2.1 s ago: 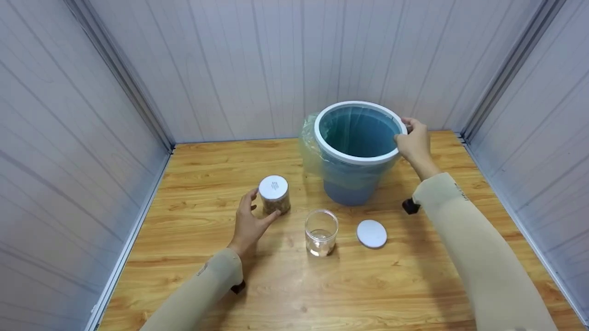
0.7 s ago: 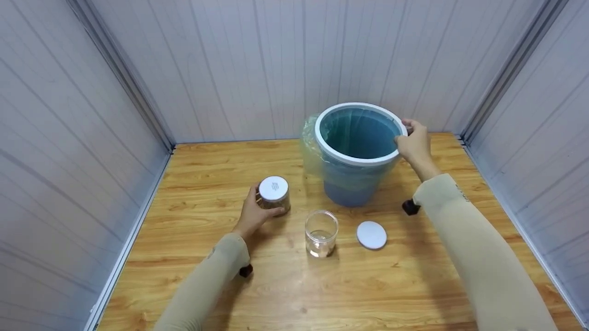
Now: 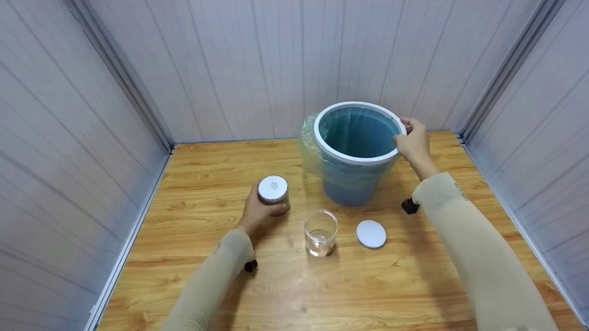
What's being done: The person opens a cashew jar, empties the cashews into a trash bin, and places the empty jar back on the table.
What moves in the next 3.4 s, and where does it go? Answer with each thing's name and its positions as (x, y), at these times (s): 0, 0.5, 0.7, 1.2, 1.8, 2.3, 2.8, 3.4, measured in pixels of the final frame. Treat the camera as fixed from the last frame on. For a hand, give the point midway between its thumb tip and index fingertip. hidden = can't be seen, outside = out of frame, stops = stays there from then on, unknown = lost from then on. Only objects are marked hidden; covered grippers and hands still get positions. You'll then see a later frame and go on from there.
clear plastic jar of cashews: (275, 203) (275, 203) (275, 203) (272, 198) (269, 194) stops
white jar lid with printed text: (272, 188) (272, 187) (272, 187) (268, 182) (266, 179) stops
left hand: (273, 190) (274, 191) (274, 191) (271, 186) (267, 182) stops

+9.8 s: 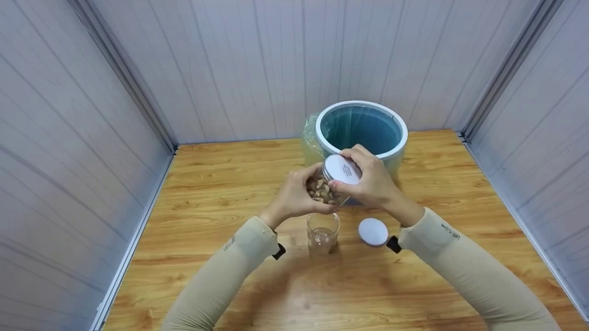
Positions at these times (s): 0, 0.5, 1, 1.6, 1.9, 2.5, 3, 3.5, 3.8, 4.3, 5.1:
white jar lid with printed text: (342, 170) (342, 170) (342, 174) (345, 182) stops
right hand: (330, 169) (331, 166) (333, 171) (338, 183) (333, 172) (335, 181) (333, 177) (335, 178) (336, 184) (331, 172) (333, 183)

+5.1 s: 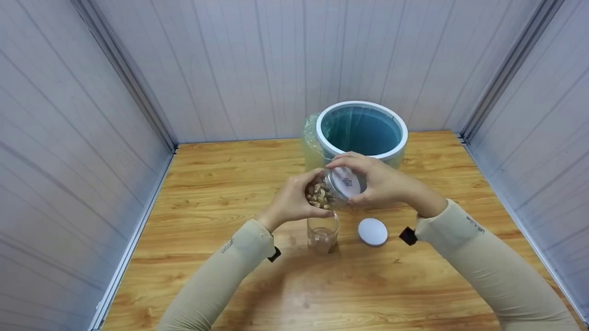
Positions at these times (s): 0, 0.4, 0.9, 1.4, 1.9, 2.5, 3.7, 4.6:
white jar lid with printed text: (345, 183) (345, 184) (349, 181) (355, 179) (361, 183) (365, 191) (369, 205) (385, 208)
left hand: (330, 192) (330, 193) (326, 193) (323, 192) (318, 191) stops
right hand: (335, 183) (335, 184) (340, 183) (345, 181) (349, 182) (354, 192) (360, 207) (376, 208)

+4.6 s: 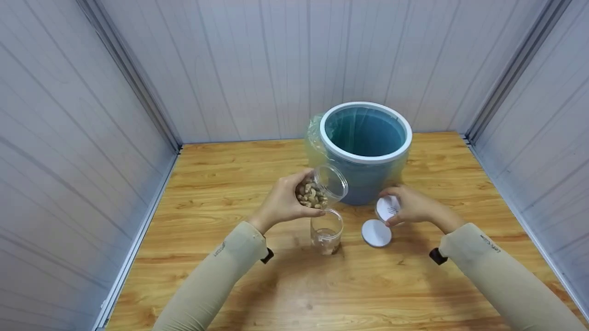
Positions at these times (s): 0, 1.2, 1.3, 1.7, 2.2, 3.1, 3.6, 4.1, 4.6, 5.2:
white jar lid with printed text: (389, 210) (411, 209) (411, 209) (413, 211) (413, 215) (411, 223) stops
right hand: (380, 210) (400, 206) (400, 206) (402, 208) (402, 213) (400, 221) (399, 222) (400, 222) (402, 215) (408, 198)

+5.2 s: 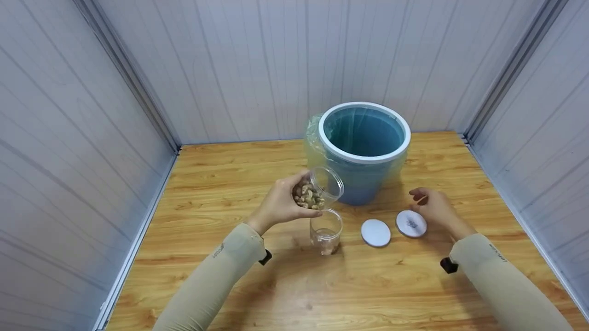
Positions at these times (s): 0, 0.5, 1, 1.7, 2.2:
right hand: (407, 198) (409, 187) (413, 176) (415, 168) (416, 157)

